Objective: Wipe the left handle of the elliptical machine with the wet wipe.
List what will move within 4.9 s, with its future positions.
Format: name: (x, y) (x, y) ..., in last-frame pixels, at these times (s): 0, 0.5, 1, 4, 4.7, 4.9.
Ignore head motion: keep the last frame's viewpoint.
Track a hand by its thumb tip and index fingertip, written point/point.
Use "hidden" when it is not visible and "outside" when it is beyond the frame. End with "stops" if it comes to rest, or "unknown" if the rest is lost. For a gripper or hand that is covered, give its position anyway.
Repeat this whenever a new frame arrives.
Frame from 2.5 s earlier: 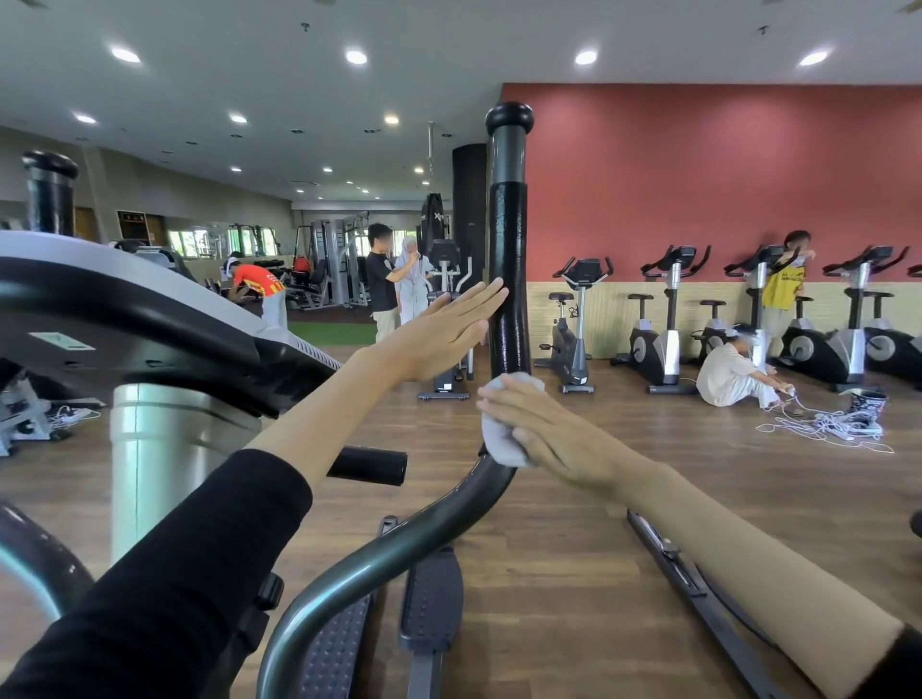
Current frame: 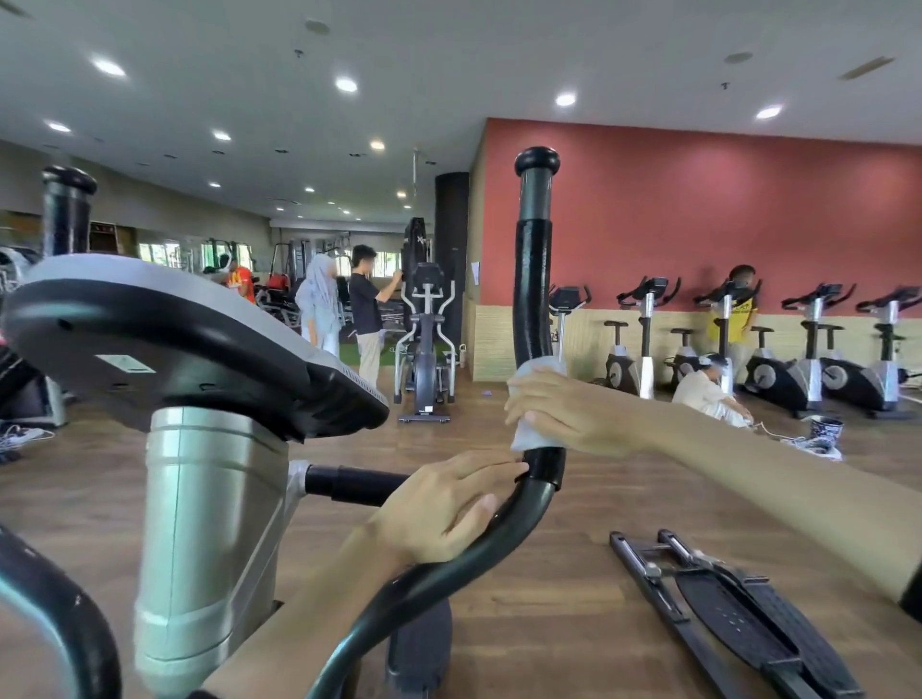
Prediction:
white wet wipe: hidden hidden (531, 276) (519, 515) outside outside

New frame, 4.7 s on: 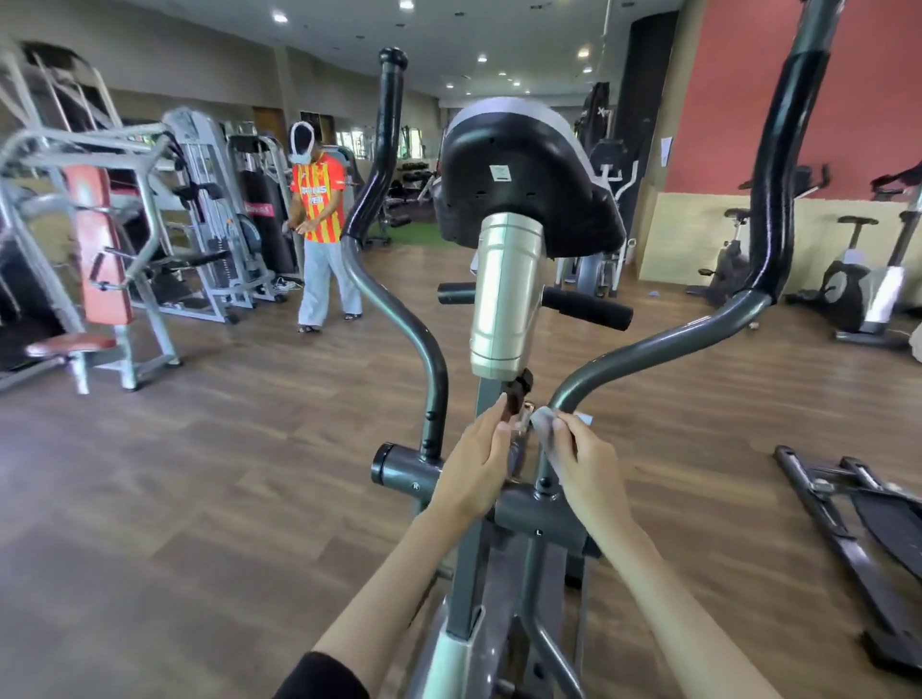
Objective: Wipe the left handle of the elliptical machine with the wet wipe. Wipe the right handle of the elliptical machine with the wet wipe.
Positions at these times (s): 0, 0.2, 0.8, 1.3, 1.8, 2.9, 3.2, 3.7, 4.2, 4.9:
white wet wipe: (546, 425) (489, 462) (382, 568) (317, 603) (238, 573) (232, 495) (236, 477) (218, 440) (246, 389) (318, 176)
left hand: (505, 420)/(510, 392) (456, 456)/(454, 428) (351, 590)/(335, 555) (276, 636)/(256, 599) (195, 592)/(194, 560) (195, 501)/(204, 478) (213, 477)/(223, 456) (196, 437)/(216, 420) (226, 385)/(245, 371) (315, 224)/(326, 207)
right hand: (558, 422)/(542, 416) (502, 451)/(486, 442) (394, 555)/(389, 575) (332, 591)/(326, 583) (251, 567)/(254, 570) (242, 488)/(242, 506) (248, 471)/(245, 494) (222, 433)/(231, 446) (248, 382)/(261, 387) (316, 164)/(326, 156)

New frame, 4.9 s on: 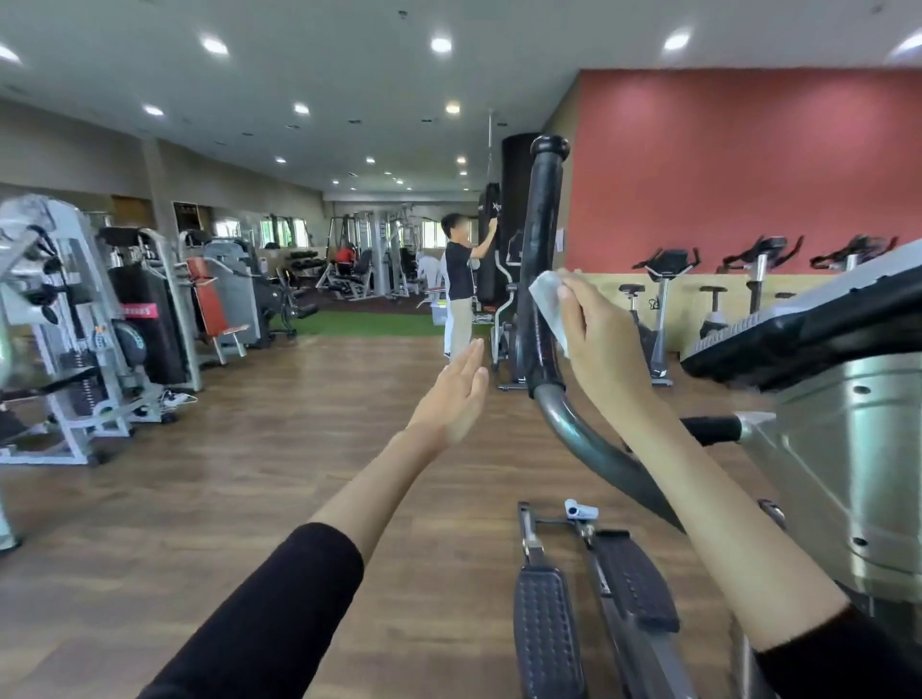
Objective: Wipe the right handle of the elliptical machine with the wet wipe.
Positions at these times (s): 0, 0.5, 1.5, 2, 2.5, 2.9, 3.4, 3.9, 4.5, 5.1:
white wet wipe: (549, 306) (561, 196) (536, 208) (540, 198) (538, 212) (536, 227) (538, 201) (533, 222) (533, 241) (535, 259)
left hand: (482, 369)/(479, 338) (518, 244)/(518, 213) (496, 209)/(533, 167) (489, 207)/(531, 165) (495, 209)/(528, 166) (495, 209)/(530, 167) (505, 197)/(534, 165) (515, 178)/(539, 164) (523, 167)/(540, 160) (531, 175)/(546, 170)
right hand: (568, 290)/(555, 275) (574, 187)/(565, 179) (535, 220)/(535, 188) (533, 209)/(528, 183) (539, 215)/(537, 186) (543, 221)/(538, 195) (531, 213)/(527, 194) (532, 227)/(527, 197) (535, 248)/(522, 217) (537, 269)/(520, 238)

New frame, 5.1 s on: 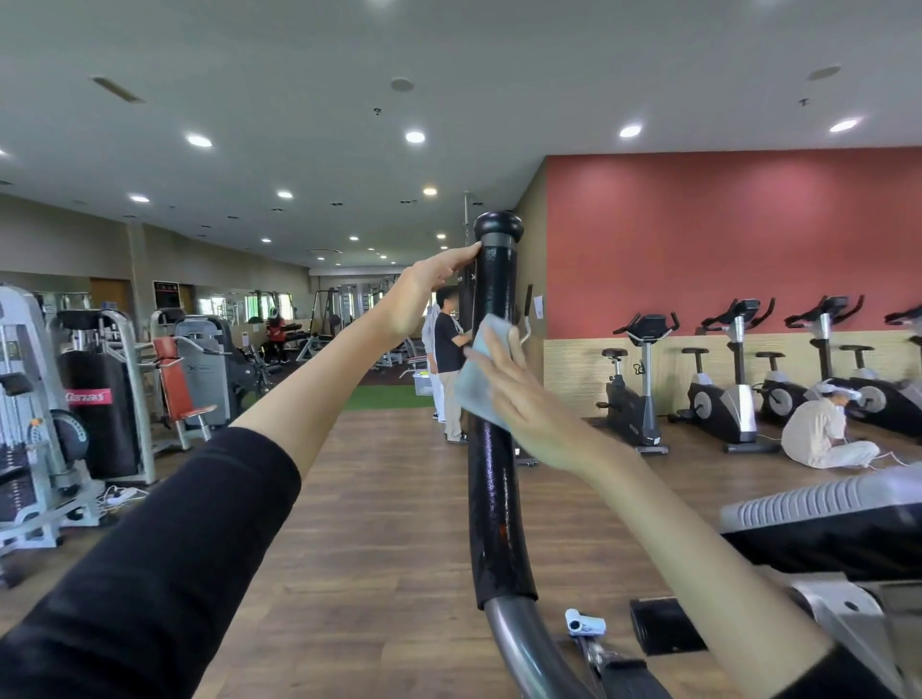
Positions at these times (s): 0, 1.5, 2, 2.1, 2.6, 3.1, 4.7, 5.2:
white wet wipe: (487, 370) (486, 395) (495, 407) (492, 410) (485, 417) (485, 550) (484, 557) (491, 551)
left hand: (471, 261)/(494, 252) (457, 356)/(479, 309) (457, 356)/(478, 308) (458, 355)/(478, 307) (460, 363)/(479, 317) (457, 387)/(479, 340) (463, 436)/(483, 389) unknown
right hand: (489, 385)/(465, 341) (481, 413)/(460, 400) (491, 426)/(466, 417) (485, 420)/(461, 409) (481, 428)/(459, 426) (491, 571)/(456, 550) (483, 573)/(443, 550) unknown

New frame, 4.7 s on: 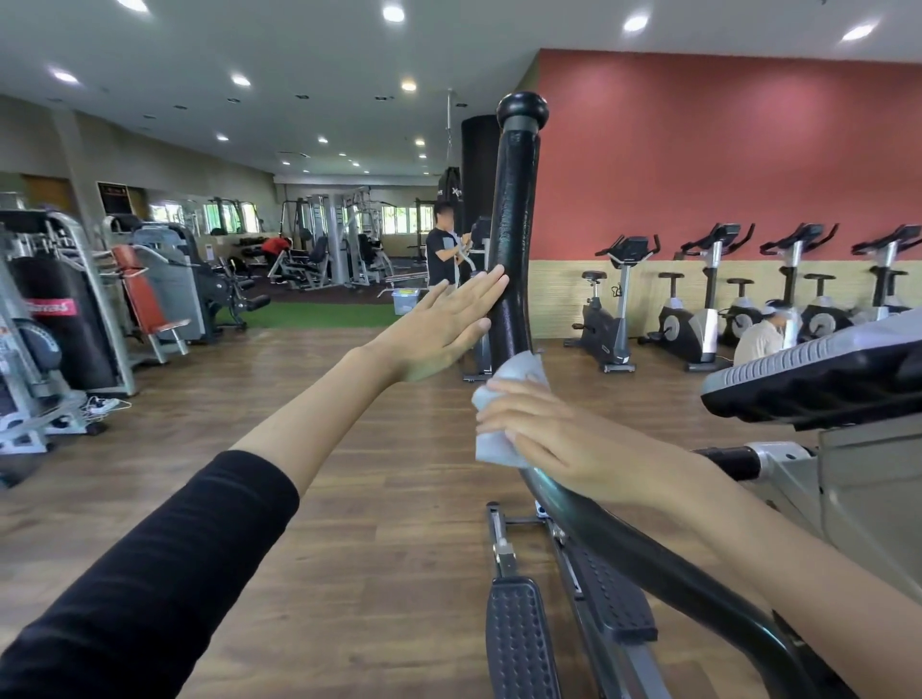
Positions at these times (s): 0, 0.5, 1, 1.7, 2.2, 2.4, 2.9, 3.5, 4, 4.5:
white wet wipe: (510, 411) (516, 406) (522, 401) (510, 337) (519, 202) (515, 216) (514, 197) (519, 358) (506, 383) (531, 419)

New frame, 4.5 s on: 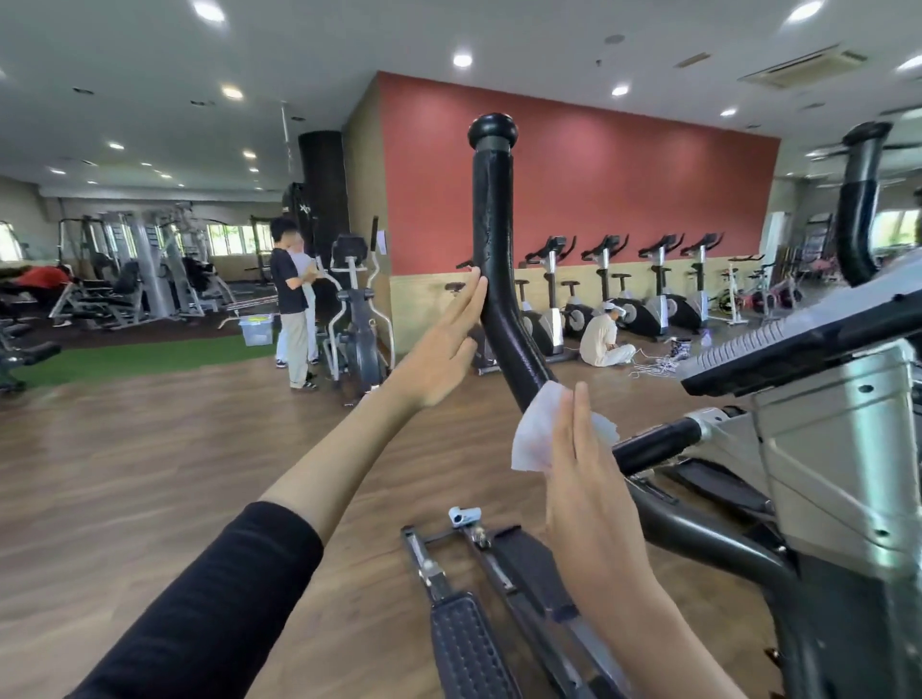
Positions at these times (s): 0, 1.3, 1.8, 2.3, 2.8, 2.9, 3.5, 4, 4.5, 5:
white wet wipe: (558, 429) (529, 367) (557, 416) (517, 342) (551, 402) (545, 396) (534, 372) (511, 335) (518, 339) (495, 326)
right hand: (567, 496)/(589, 417) (524, 371)/(552, 338) (554, 425)/(574, 382) (508, 342)/(525, 308) (550, 404)/(561, 372) (540, 395)/(557, 365) (539, 388)/(531, 338) (513, 351)/(510, 298) (525, 372)/(511, 305) (493, 351)/(496, 301)

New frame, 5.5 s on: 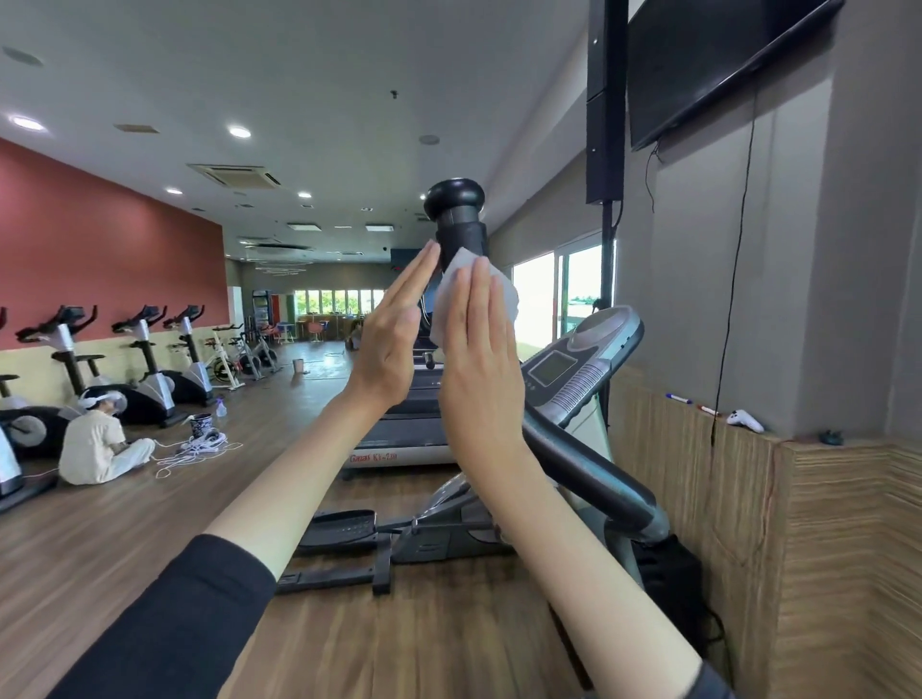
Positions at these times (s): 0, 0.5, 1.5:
white wet wipe: (473, 295) (464, 260) (466, 352)
right hand: (477, 330)/(473, 272) (479, 302)/(460, 234) (506, 397)/(484, 319)

